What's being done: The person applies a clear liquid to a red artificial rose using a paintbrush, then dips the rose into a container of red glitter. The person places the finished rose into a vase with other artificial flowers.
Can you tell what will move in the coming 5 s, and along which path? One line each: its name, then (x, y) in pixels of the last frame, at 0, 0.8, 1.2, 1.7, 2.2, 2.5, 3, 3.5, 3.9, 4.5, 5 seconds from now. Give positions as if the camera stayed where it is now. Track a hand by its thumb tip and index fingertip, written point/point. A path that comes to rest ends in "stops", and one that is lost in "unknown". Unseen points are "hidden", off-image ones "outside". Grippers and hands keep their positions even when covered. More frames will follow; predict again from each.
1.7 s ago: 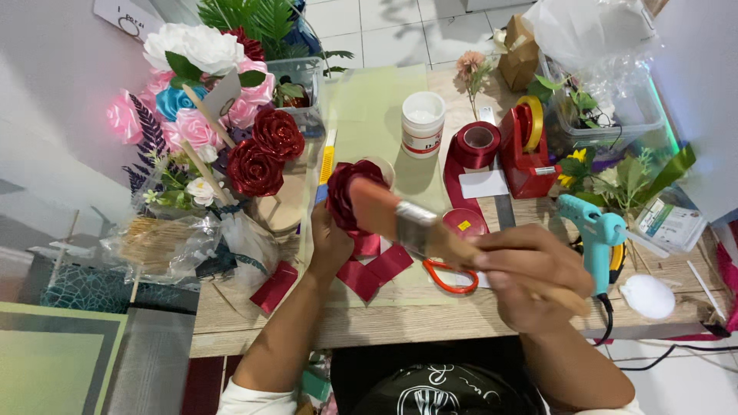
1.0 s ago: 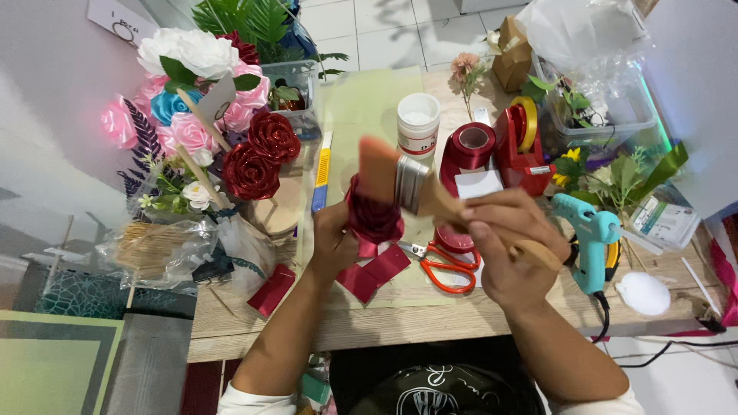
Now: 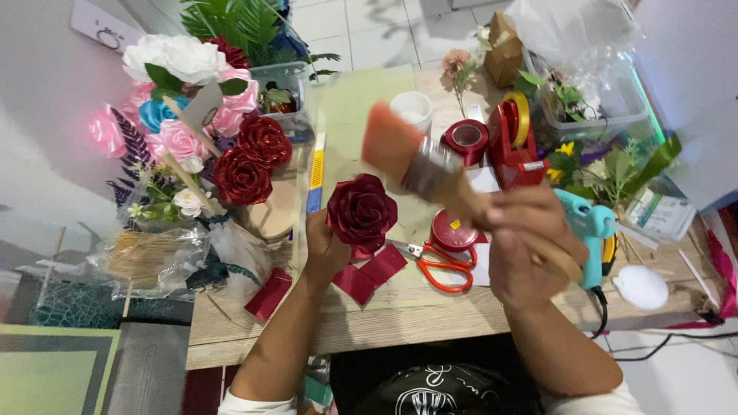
red satin rose on a wooden stick: (362, 211) (337, 188) (307, 162) (353, 169) (376, 126) (359, 145) (353, 181) (358, 188) (359, 190) (372, 177) (362, 183)
wide paintbrush with wooden handle: (447, 183) (447, 213) (454, 211) (439, 210) (409, 225) stops
clear plastic cup of red glitter: (355, 184) (355, 184) (355, 184) (348, 185) (342, 186) (341, 189) (346, 190) (355, 189) (355, 191) (348, 184) (343, 182)
left hand: (345, 209)/(349, 235) (314, 206)/(334, 223) (315, 185)/(328, 202) (357, 191)/(376, 190) (362, 191)/(356, 193) (372, 214)/(326, 159) (384, 213)/(346, 165) (386, 213)/(347, 163) (388, 214)/(352, 162) (388, 210)/(345, 162) (380, 208)/(345, 153)
right hand: (503, 232)/(497, 224) (504, 230)/(501, 232) (464, 247)/(456, 238) (415, 246)/(402, 225) (435, 132)/(424, 142) (426, 102)/(411, 111) (403, 149)/(393, 151) (407, 157)/(394, 160) (383, 178)/(373, 177) (450, 124)/(441, 127) (419, 142)/(410, 144)

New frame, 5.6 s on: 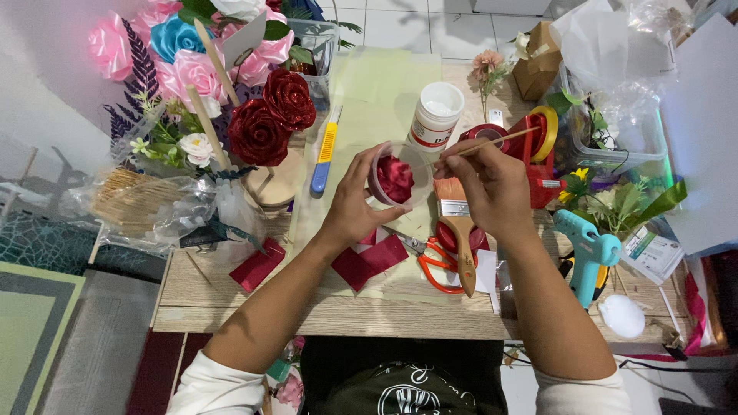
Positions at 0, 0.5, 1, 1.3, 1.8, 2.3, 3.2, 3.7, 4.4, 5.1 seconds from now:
red satin rose on a wooden stick: (394, 179) (404, 179) (391, 173) (382, 164) (380, 160) (381, 166) (388, 169) (386, 165) (397, 161) (394, 175)
clear plastic cup of red glitter: (400, 176) (406, 180) (396, 170) (386, 161) (383, 158) (386, 164) (392, 167) (389, 163) (389, 165) (398, 175)
left hand: (408, 211)/(388, 143) (414, 213)/(394, 146) (407, 205)/(381, 140) (400, 192)/(367, 133) (394, 191)/(362, 130) (396, 195)/(368, 134) (401, 198)/(380, 137) (402, 194)/(369, 131) (400, 196)/(373, 137) (408, 204)/(384, 141)
right hand: (449, 159)/(442, 156) (453, 158)/(445, 157) (445, 167)/(431, 163) (443, 163)/(433, 157) (445, 157)/(435, 149) (437, 164)/(427, 158) (460, 139)/(455, 139) (458, 144)/(452, 142) (479, 129)/(477, 134) (438, 156)/(428, 157)

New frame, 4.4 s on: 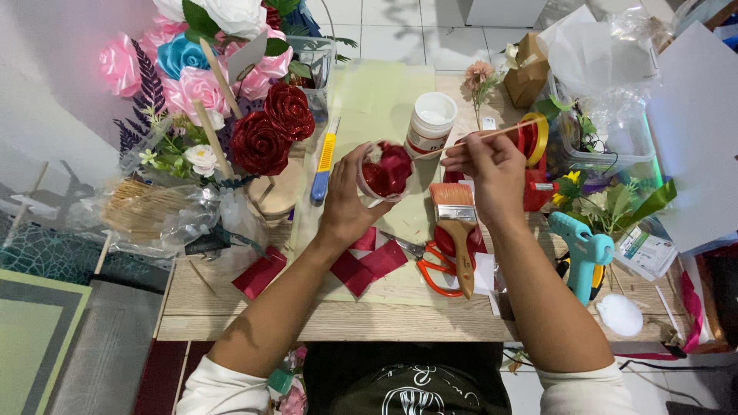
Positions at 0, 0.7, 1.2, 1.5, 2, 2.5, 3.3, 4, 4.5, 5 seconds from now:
red satin rose on a wooden stick: (392, 167) (390, 181) (393, 168) (395, 160) (387, 167) (385, 183) (395, 190) (393, 192) (393, 190) (401, 151)
clear plastic cup of red glitter: (385, 172) (394, 181) (385, 174) (382, 173) (382, 176) (390, 183) (400, 190) (398, 190) (398, 188) (387, 178)
left hand: (396, 201)/(369, 144) (404, 209)/(380, 148) (403, 200)/(368, 147) (400, 201)/(364, 148) (397, 203)/(363, 151) (395, 214)/(375, 155) (402, 224)/(387, 163) (403, 220)/(387, 161) (401, 222)/(384, 163) (402, 207)/(370, 149)
right hand: (470, 136)/(469, 141) (431, 162)/(422, 162) (467, 139)/(460, 140) (473, 134)/(465, 137) (459, 144)/(450, 145) (439, 163)/(430, 161) (441, 163)/(429, 168) (437, 168)/(426, 171) (445, 158)/(435, 162) (476, 139)/(466, 139)

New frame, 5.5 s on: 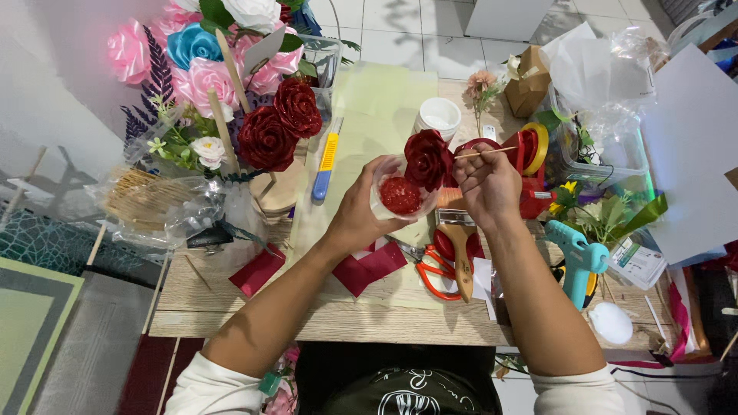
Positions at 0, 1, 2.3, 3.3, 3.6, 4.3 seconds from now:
red satin rose on a wooden stick: (428, 159) (395, 189) (396, 183) (400, 187) (402, 187) (394, 182)
left hand: (418, 223)/(390, 157) (410, 218)/(386, 156) (400, 214)/(378, 157) (404, 219)/(387, 159) (406, 220)/(388, 161) (403, 213)/(377, 155)
right hand: (484, 153)/(480, 150) (450, 168)/(441, 171) (450, 166)/(444, 162) (455, 162)/(447, 159) (461, 158)/(453, 157) (467, 156)/(459, 154)

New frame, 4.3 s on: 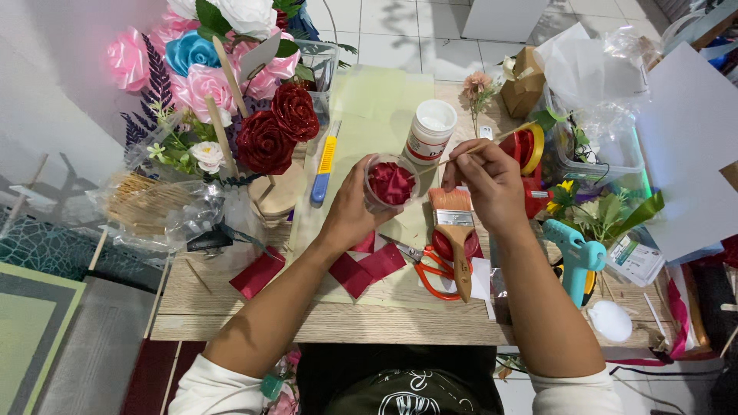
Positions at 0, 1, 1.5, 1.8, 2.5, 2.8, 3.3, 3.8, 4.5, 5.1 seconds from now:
red satin rose on a wooden stick: (391, 182) (378, 152) (385, 158) (399, 148) (398, 160) (383, 166) (381, 167) (387, 155) (384, 163) (420, 156)
clear plastic cup of red glitter: (392, 182) (369, 165) (371, 166) (383, 173) (381, 173) (379, 170) (379, 169) (374, 167) (379, 169) (385, 180)
left hand: (400, 213)/(374, 156) (386, 189)/(348, 141) (391, 192)/(353, 141) (400, 202)/(366, 143) (396, 202)/(366, 142) (388, 196)/(362, 141) (388, 199)/(361, 141) (388, 191)/(353, 137) (391, 198)/(355, 142) (400, 210)/(365, 144)
right hand: (462, 155)/(454, 154) (438, 188)/(429, 179) (442, 185)/(434, 177) (442, 180)/(437, 170) (448, 168)/(445, 161) (455, 164)/(445, 160) (451, 163)/(442, 160) (431, 178)/(428, 169) (438, 173)/(433, 165) (438, 177)/(435, 163)

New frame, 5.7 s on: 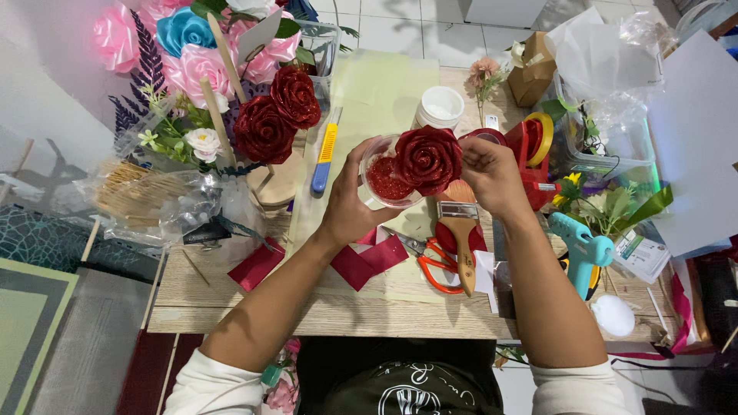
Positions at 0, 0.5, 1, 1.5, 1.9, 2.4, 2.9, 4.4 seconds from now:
red satin rose on a wooden stick: (428, 159) (422, 155) (390, 152) (390, 153) (392, 151) (391, 149) (429, 144) (428, 186)
clear plastic cup of red glitter: (393, 173) (390, 169) (382, 160) (383, 160) (382, 161) (380, 162) (396, 194) (395, 201)
left hand: (406, 206)/(373, 137) (405, 200)/(372, 135) (397, 188)/(357, 131) (397, 191)/(358, 133) (397, 187)/(356, 133) (397, 190)/(357, 135) (404, 229)/(381, 171) (379, 168)/(391, 171)
right hand: (444, 165)/(444, 150) (450, 164)/(442, 151) (452, 158)/(444, 152) (459, 159)/(446, 152) (457, 158)/(447, 152) (456, 157)/(449, 153) (462, 153)/(463, 142) (416, 184)/(429, 156)

